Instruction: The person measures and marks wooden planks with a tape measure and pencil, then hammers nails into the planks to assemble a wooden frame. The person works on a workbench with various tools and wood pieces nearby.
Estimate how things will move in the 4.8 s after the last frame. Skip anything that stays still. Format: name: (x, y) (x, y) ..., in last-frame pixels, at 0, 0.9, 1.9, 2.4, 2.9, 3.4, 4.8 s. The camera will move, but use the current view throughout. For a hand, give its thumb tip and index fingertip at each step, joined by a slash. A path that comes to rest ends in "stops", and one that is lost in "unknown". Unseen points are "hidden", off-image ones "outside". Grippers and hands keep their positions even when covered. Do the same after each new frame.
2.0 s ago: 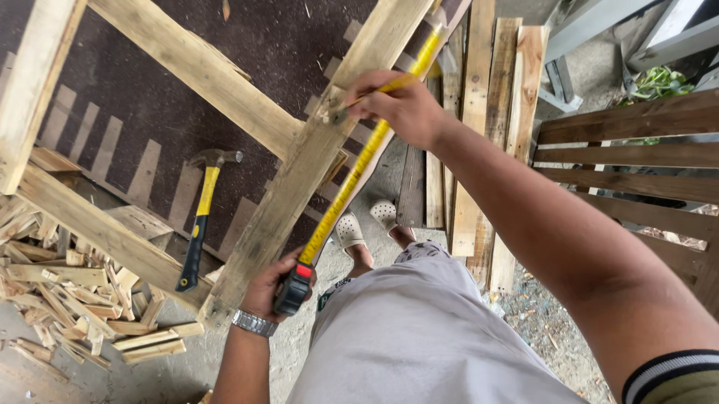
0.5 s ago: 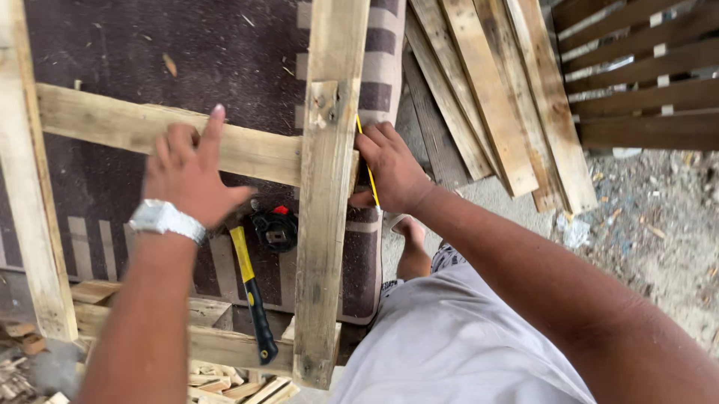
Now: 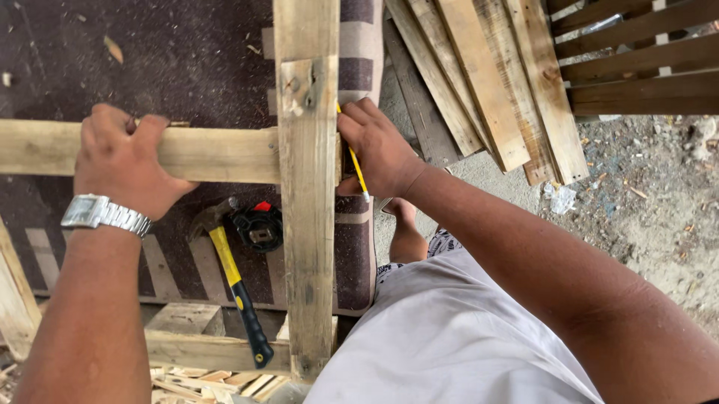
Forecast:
black and red tape measure with yellow blade: (258, 227) (258, 227) (265, 236) (208, 347) (526, 387) outside outside
yellow pencil: (354, 155) (353, 152) (482, 185) (532, 268) (527, 344) (654, 152) (613, 314)
left hand: (193, 186)/(162, 129) (188, 185)/(161, 127) (286, 266)/(233, 208) (240, 373)/(203, 315) (533, 391)/(508, 331) (457, 403)/outside (347, 399)/outside
right hand: (344, 193)/(325, 121) (342, 194)/(329, 120) (447, 190)/(453, 169) (495, 274)/(461, 262) (533, 368)/(521, 360) (572, 196)/(583, 205) (589, 325)/(585, 330)

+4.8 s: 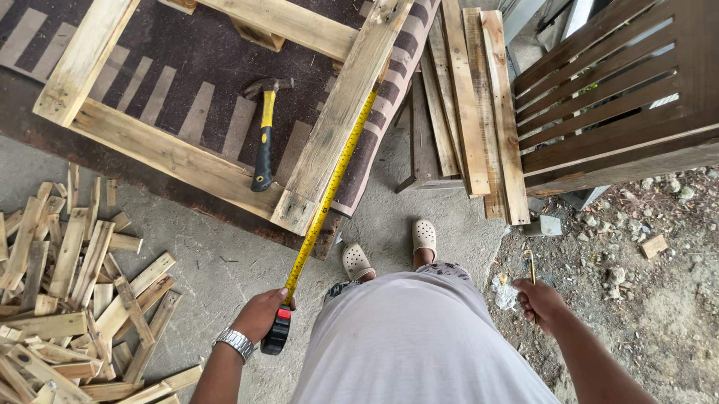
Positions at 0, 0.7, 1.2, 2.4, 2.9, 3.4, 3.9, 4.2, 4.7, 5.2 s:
black and red tape measure with yellow blade: (276, 330) (278, 331) (275, 330) (267, 335) (269, 336) (275, 337) (277, 335) (274, 332) (292, 319) (360, 234)
yellow pencil: (532, 270) (529, 268) (520, 263) (398, 47) (397, 51) (395, 52) (396, 53) (394, 50) (468, 84) (461, 149)
left hand: (284, 291)/(291, 311) (285, 291)/(293, 311) (283, 291)/(291, 311) (274, 298)/(278, 323) (275, 300)/(281, 324) (279, 301)/(286, 323) (280, 298)/(287, 321) (278, 299)/(284, 320) (296, 285)/(300, 306) (352, 200)/(354, 221)
right hand: (514, 281)/(510, 289) (510, 278)/(508, 287) (502, 271)/(494, 274) (368, 76)/(384, 42) (370, 81)/(387, 43) (372, 82)/(385, 42) (378, 85)/(385, 45) (377, 83)/(384, 46) (442, 95)/(442, 90) (449, 160)/(447, 159)

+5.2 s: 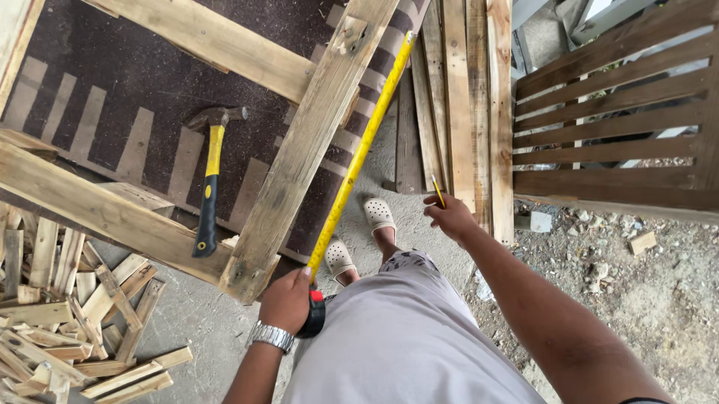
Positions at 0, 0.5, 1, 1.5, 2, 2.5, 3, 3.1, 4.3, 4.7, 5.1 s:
black and red tape measure with yellow blade: (311, 314) (336, 242) (335, 233) (332, 233) (333, 231) (280, 357) (231, 397) (228, 395) (230, 385) stops
yellow pencil: (438, 193) (448, 172) (464, 179) (467, 176) (466, 185) (466, 207) (440, 254) (442, 266) (448, 293) stops
left hand: (306, 268)/(310, 285) (330, 202)/(334, 220) (329, 191)/(336, 211) (327, 192)/(334, 212) (327, 190)/(336, 212) (284, 315)/(286, 324) (233, 354)/(239, 371) (231, 351)/(237, 367) (235, 344)/(244, 359) stops
right hand: (424, 207)/(423, 201) (437, 186)/(436, 182) (453, 191)/(451, 191) (456, 188)/(453, 188) (456, 197)/(454, 197) (454, 218)/(455, 218) (429, 266)/(433, 259) (429, 277)/(432, 271) (434, 305)/(436, 297) stops

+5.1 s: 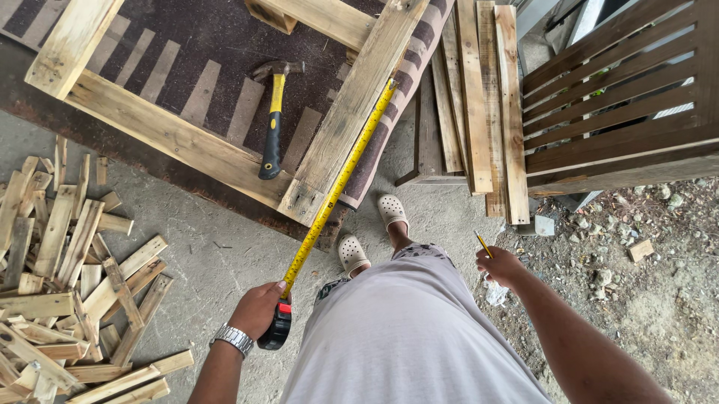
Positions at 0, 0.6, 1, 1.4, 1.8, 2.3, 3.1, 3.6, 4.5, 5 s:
black and red tape measure with yellow blade: (276, 324) (276, 325) (275, 327) (269, 344) (275, 350) (273, 351) (278, 377) (310, 312) (263, 166) (85, 17)
yellow pencil: (483, 245) (482, 243) (474, 219) (415, 54) (415, 49) (412, 50) (409, 49) (492, 149) hidden hidden
left hand: (283, 283)/(289, 303) (283, 284)/(290, 303) (283, 283)/(288, 304) (280, 288)/(282, 312) (283, 289)/(286, 315) (283, 290)/(285, 315) (282, 324)/(287, 344) (332, 284)/(332, 284) (250, 86)/(233, 110) outside
right hand: (471, 255)/(470, 253) (471, 252)/(470, 252) (460, 229)/(463, 221) (392, 85)/(420, 42) (392, 73)/(405, 36) (392, 72)/(406, 35) (390, 72)/(411, 33) (487, 143)/(490, 136) unknown

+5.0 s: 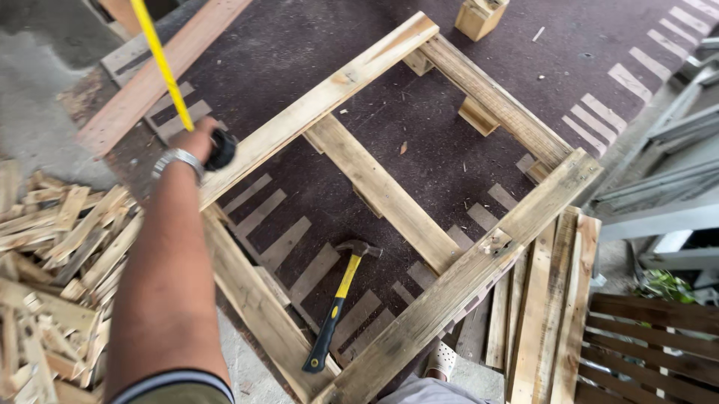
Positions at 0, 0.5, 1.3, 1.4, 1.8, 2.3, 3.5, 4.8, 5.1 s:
black and red tape measure with yellow blade: (218, 148) (229, 86) (229, 86) (229, 86) (229, 86) (229, 86) hidden hidden hidden
yellow pencil: hidden hidden (375, 290) (353, 267) stops
claw hammer with yellow and black handle: (339, 301) (339, 301) (304, 302) (310, 300) (515, 344) outside outside (498, 385) (506, 384)
small bunch of metal nails: hidden hidden hidden hidden (404, 345) outside (468, 262) (475, 271) (476, 272)
left hand: (218, 110)/(202, 134) (224, 181)/(229, 163) (318, 294)/(315, 304) (320, 295)/(320, 294) (412, 355)/(416, 331) outside/(480, 378) (469, 263)/(475, 266) (478, 273)/(481, 271) (478, 273)/(481, 271)

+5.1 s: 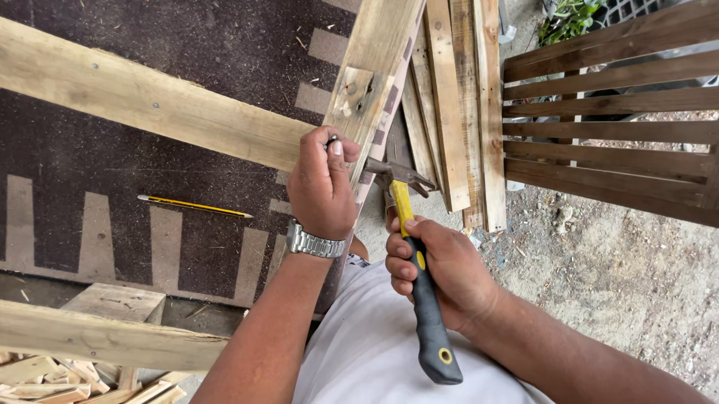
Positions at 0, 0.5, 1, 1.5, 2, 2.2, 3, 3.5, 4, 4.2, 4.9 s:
claw hammer with yellow and black handle: (416, 258) (420, 250) (428, 251) (496, 210) (491, 178) (490, 177) (554, 176) (487, 172) (461, 173) (602, 162) (463, 158)
small bunch of metal nails: (333, 140) (321, 145) (333, 142) (354, 139) (362, 136) (365, 139) (363, 138) (363, 138) (319, 139) (304, 133) (288, 140)
left hand: (335, 140)/(339, 135) (325, 144)/(334, 140) (335, 145)/(340, 141) (354, 140)/(359, 132) (359, 139)/(363, 134) (361, 141)/(364, 136) (361, 140)/(361, 137) (363, 140)/(360, 137) (312, 136)/(320, 122) (307, 134)/(300, 116) (284, 139)/(291, 127)
right hand: (406, 222)/(393, 228) (417, 222)/(405, 225) (417, 220)/(407, 226) (497, 211)/(468, 189) (500, 208)/(490, 169) (505, 206)/(491, 171) (538, 218)/(532, 195) (495, 206)/(498, 188) (483, 204)/(493, 197) (557, 210)/(554, 193) (495, 187)/(502, 197)

